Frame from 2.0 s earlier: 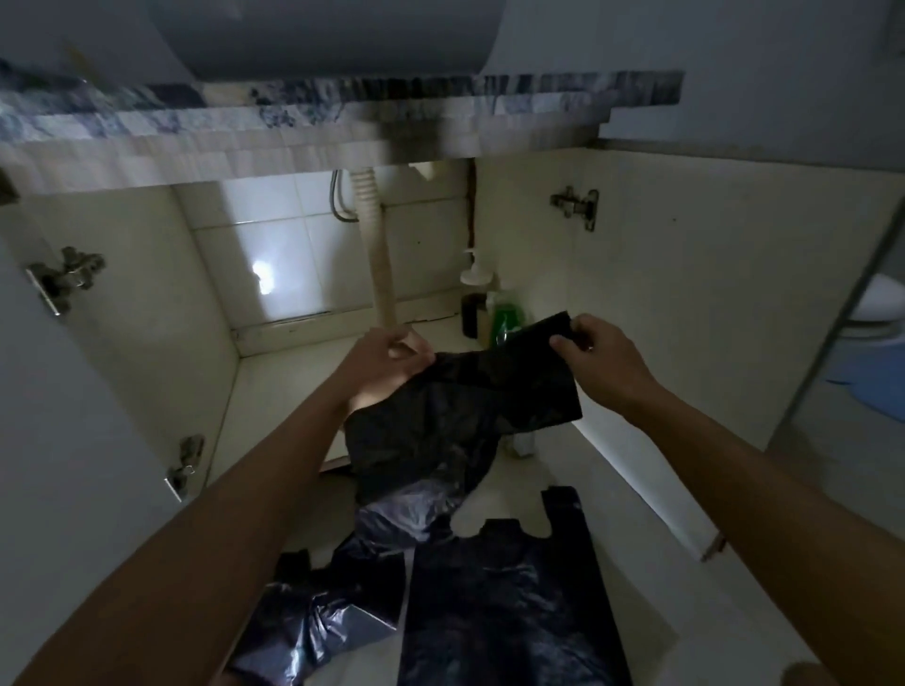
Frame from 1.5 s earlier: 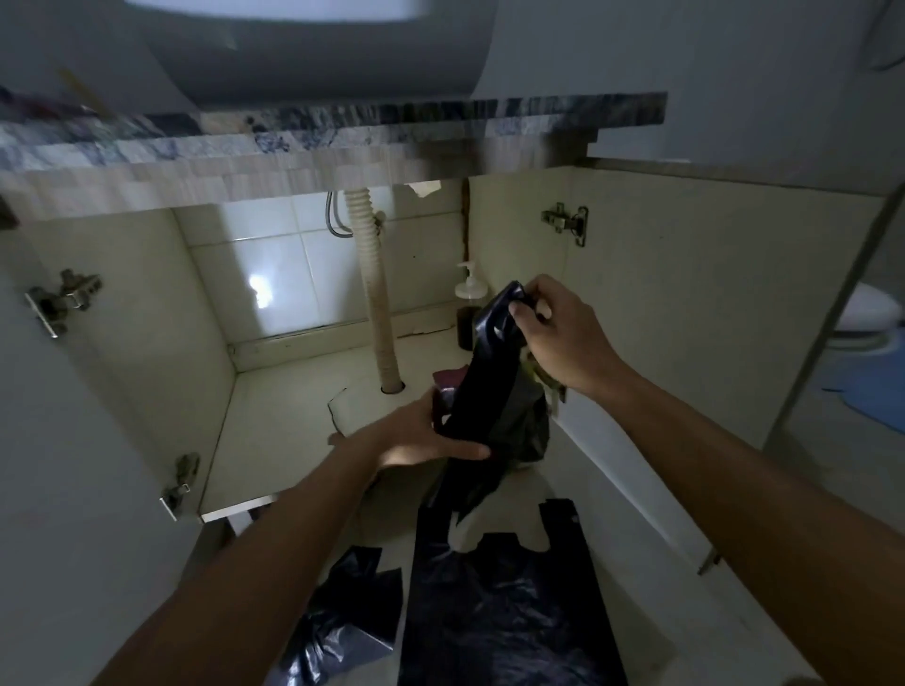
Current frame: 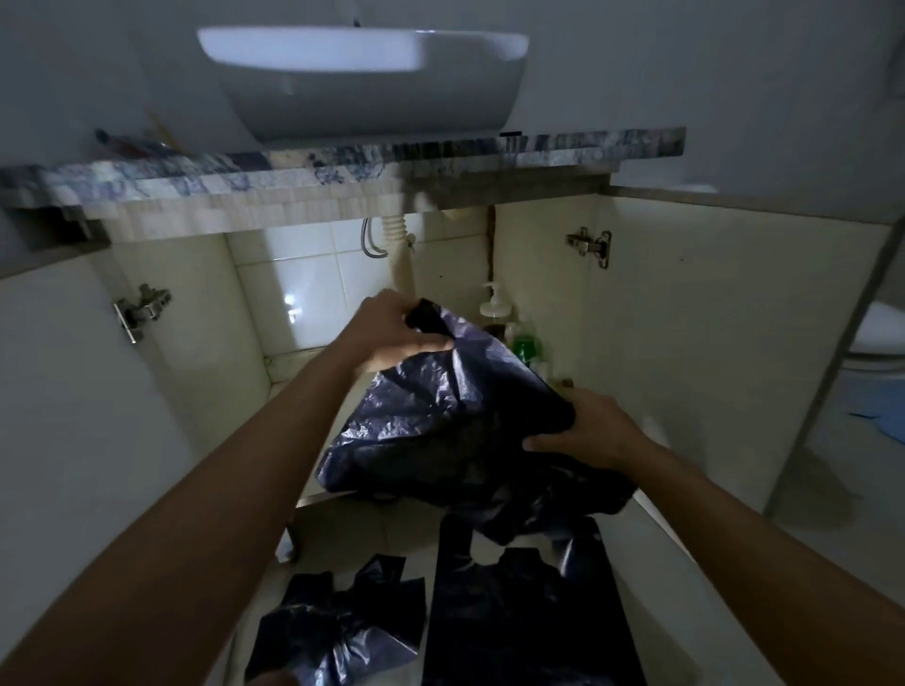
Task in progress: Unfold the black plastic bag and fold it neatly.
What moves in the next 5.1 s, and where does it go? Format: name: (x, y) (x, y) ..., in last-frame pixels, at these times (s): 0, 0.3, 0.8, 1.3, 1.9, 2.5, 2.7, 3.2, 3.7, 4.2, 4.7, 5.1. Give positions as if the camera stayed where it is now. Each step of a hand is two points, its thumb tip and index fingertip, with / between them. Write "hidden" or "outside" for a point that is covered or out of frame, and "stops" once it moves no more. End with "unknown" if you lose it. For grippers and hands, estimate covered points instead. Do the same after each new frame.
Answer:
black plastic bag: (460, 431) (494, 439) (541, 476) (537, 451) (535, 520) (536, 638) (534, 659) outside outside outside outside outside
left hand: (453, 342)/(439, 330) (457, 375)/(456, 362) (436, 393)/(428, 384) (435, 313)/(428, 304) (459, 527)/(463, 531) outside outside (492, 632)/(479, 627) (487, 641)/(459, 602) (491, 620)/(467, 581) (486, 581)/(461, 551) (498, 616)/(470, 581)
right hand: (524, 443)/(538, 412) (540, 374)/(546, 388) (611, 379)/(621, 380) (640, 344)/(633, 337) (668, 577)/(664, 562) outside outside (579, 670)/(596, 671) (561, 675)/(582, 633) (570, 640)/(589, 604) stops

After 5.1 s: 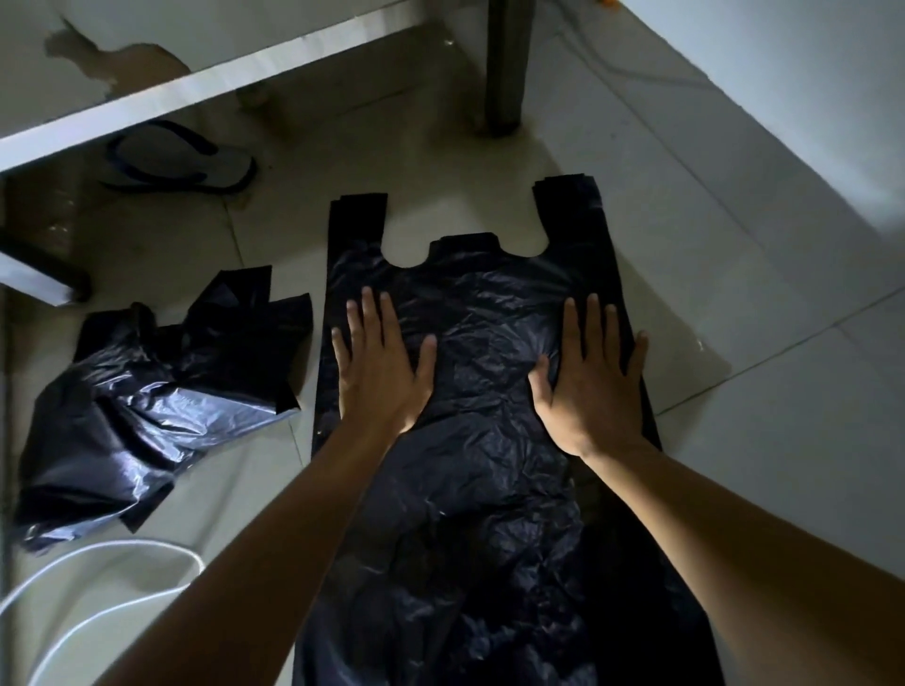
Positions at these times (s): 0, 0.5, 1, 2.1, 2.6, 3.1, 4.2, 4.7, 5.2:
black plastic bag: (488, 453) (468, 461) (448, 385) stops
black plastic bag: (158, 400) (158, 400) (112, 407) outside hidden hidden hidden hidden hidden
left hand: (429, 337)/(380, 294) (421, 338)/(383, 289) (220, 390)/(202, 352) unknown
right hand: (543, 360)/(576, 310) (478, 393)/(480, 333) (309, 448)/(314, 373) unknown

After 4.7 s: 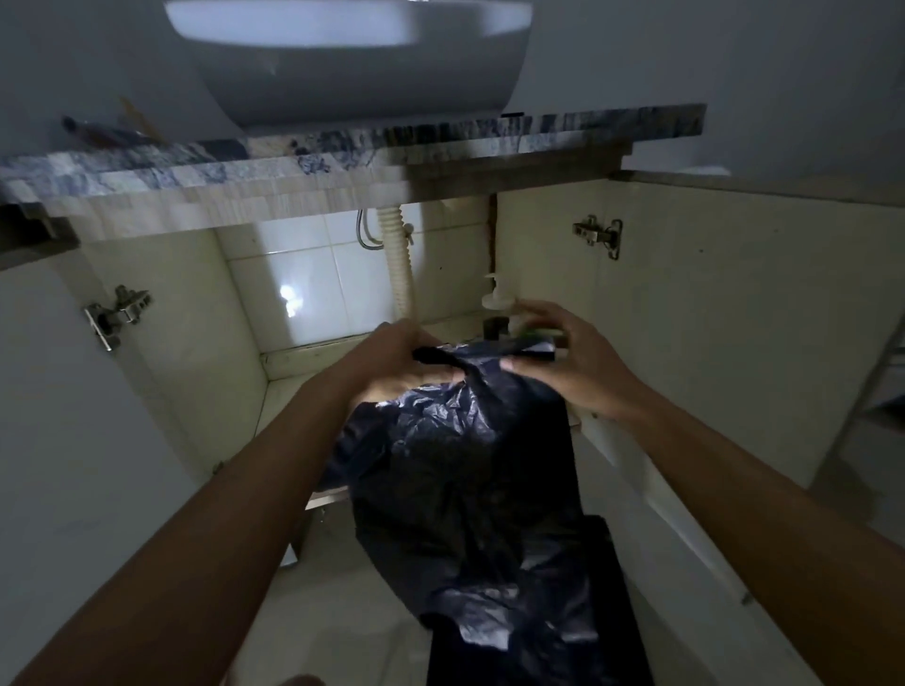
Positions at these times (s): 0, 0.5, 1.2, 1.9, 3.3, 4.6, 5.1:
black plastic bag: (467, 488) (482, 479) (516, 430) (539, 568) outside outside outside
left hand: (462, 372)/(450, 377) (397, 404)/(387, 401) (439, 317)/(440, 308) (459, 624)/(457, 615) outside/(484, 684) outside outside
right hand: (501, 365)/(509, 313) (587, 391)/(591, 391) (639, 316)/(628, 307) (682, 636)/(676, 644) outside outside outside

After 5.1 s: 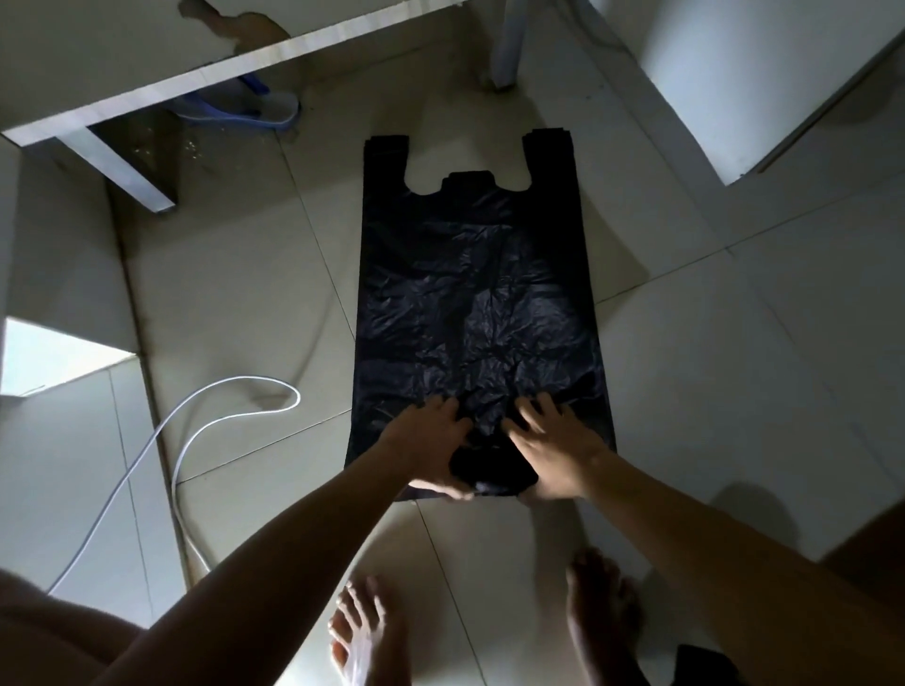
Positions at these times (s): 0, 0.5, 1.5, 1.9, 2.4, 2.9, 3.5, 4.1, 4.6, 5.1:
stack of black plastic bags: hidden hidden (494, 375) (498, 355) (494, 314) (485, 260) (481, 267) stops
left hand: (467, 489)/(461, 428) (452, 483)/(448, 417) (434, 468)/(421, 443) (406, 319)/(393, 304) (372, 270)/(382, 263) (388, 162)/(383, 155) (452, 256)/(436, 222) (483, 286)/(466, 250) (464, 291)/(448, 254) (463, 291)/(449, 253)
right hand: (524, 496)/(505, 420) (518, 451)/(520, 427) (547, 463)/(552, 409) (579, 332)/(583, 284) (600, 271)/(592, 242) (566, 160)/(566, 155) (529, 269)/(539, 240) (555, 305)/(593, 324) (557, 295)/(580, 309) (543, 260)/(547, 274)

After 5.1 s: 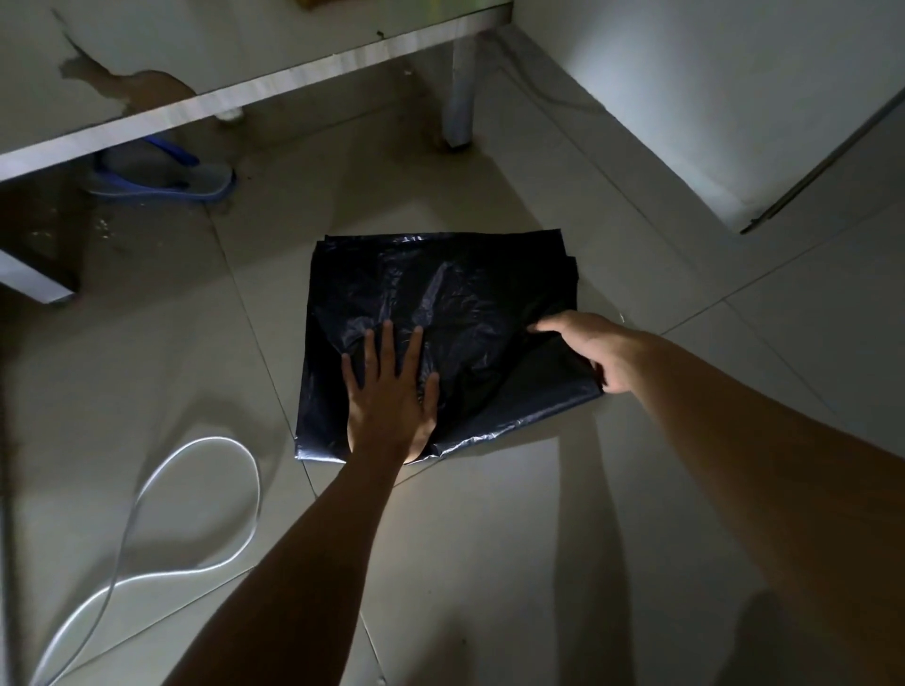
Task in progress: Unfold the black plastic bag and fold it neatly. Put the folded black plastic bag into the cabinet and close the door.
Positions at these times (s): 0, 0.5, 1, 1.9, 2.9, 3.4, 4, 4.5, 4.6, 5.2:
stack of black plastic bags: (445, 339) (374, 338) (352, 342) (353, 356) outside outside outside outside outside outside
left hand: (431, 373)/(410, 328) (432, 405)/(407, 330) (319, 362)/(329, 347) (341, 418)/(304, 402) outside outside outside outside outside outside
right hand: (523, 331)/(529, 346) (423, 288)/(411, 286) (293, 339)/(344, 334) (383, 386)/(405, 384) outside outside (98, 54)/(114, 32) (60, 30)/outside (58, 44)/outside (77, 64)/(40, 12)

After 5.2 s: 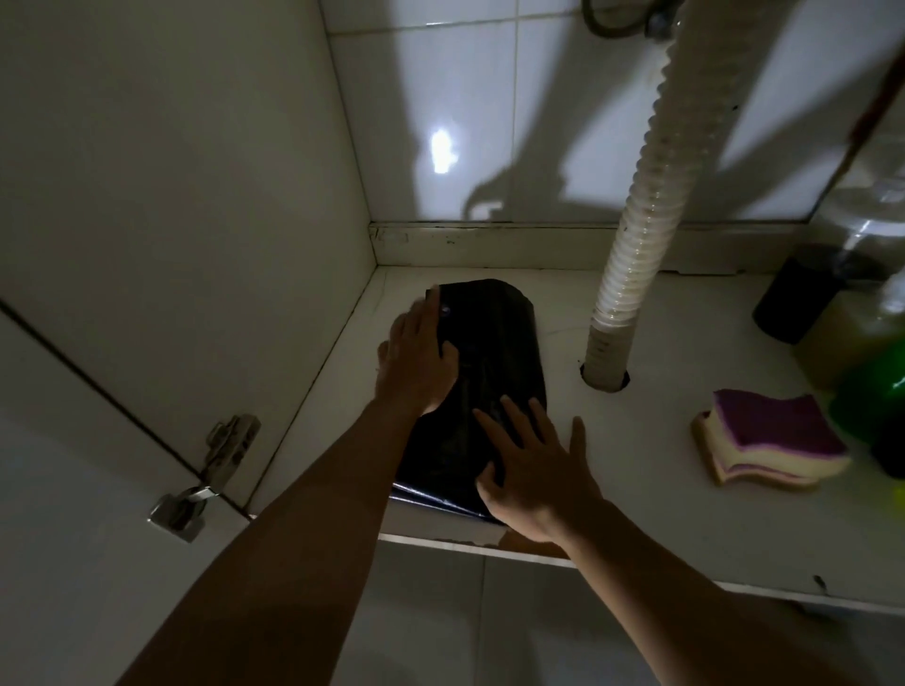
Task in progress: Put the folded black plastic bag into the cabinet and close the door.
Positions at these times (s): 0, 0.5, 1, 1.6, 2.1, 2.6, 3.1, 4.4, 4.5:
stack of black plastic bags: (478, 393) (469, 386) (460, 431) stops
left wooden cabinet door: (71, 523) (71, 523) (71, 523) (71, 523) (71, 523) (71, 523) (71, 523) outside outside
left hand: (450, 344)/(434, 295) (464, 380)/(453, 356) (441, 460)/(425, 404) unknown
right hand: (481, 459)/(478, 403) (488, 458)/(500, 389) (609, 566)/(580, 507) unknown

